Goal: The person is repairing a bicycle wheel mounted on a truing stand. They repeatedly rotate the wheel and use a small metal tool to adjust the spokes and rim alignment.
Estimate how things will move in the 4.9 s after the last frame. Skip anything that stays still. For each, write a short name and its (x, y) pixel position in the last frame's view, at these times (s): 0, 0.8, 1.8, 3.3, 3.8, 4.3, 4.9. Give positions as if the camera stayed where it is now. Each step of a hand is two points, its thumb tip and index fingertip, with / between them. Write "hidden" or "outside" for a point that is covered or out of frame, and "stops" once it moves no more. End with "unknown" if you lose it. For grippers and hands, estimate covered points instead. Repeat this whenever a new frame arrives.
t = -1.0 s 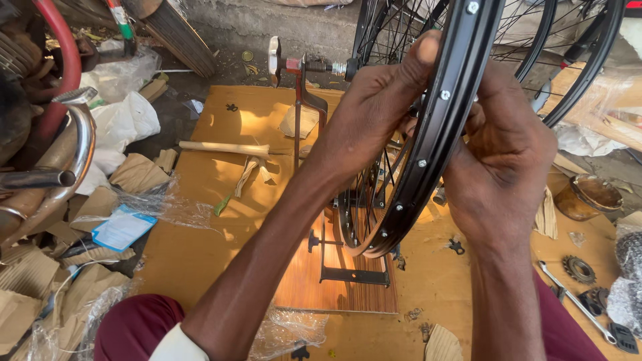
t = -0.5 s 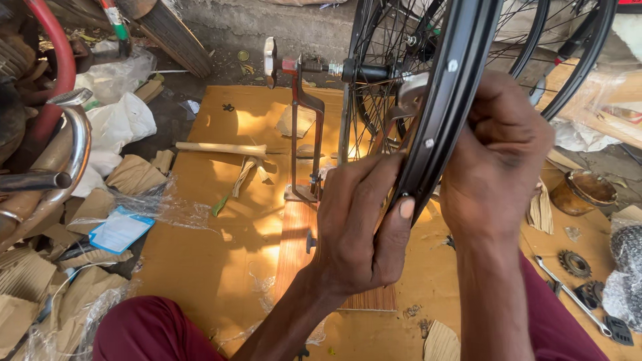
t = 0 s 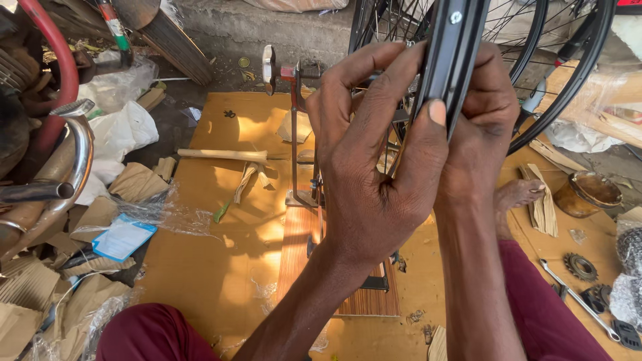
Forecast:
black spoked bicycle wheel: (436, 85) (428, 122) (428, 98) (422, 145) (387, 165) (389, 179) (401, 175)
small metal spoke wrench: (411, 93) (412, 90) hidden hidden (422, 258) (402, 289) (407, 288)
left hand: (427, 124)/(417, 69) (379, 81)/(426, 84) (409, 180)/(399, 116) (402, 122)/(402, 74) (307, 208)/(340, 217) (350, 241)/(347, 218) (352, 218)/(363, 219)
right hand: (430, 86)/(431, 86) (404, 87)/(439, 87) (410, 154)/(410, 143) (438, 124)/(449, 123) (415, 276)/(423, 267) (398, 306)/(406, 299) (407, 299)/(403, 293)

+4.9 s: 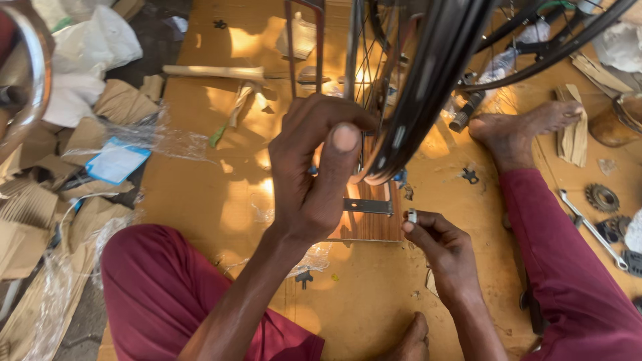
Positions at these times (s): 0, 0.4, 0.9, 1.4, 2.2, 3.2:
black spoked bicycle wheel: (413, 75) (425, 80) (424, 80) (430, 50) (430, 48) (435, 28)
small metal spoke wrench: (411, 217) (433, 213) (442, 208) (426, 213) stops
left hand: (350, 129)/(364, 135) (343, 113)/(363, 135) (336, 121)/(353, 133) (444, 140)/(390, 127) (451, 127)/(403, 125) (451, 103)/(416, 112)
right hand: (410, 226)/(406, 221) (444, 211)/(432, 211) (444, 213)/(434, 211) (424, 216)/(413, 217) (417, 220)/(408, 223) (421, 218)/(410, 223)

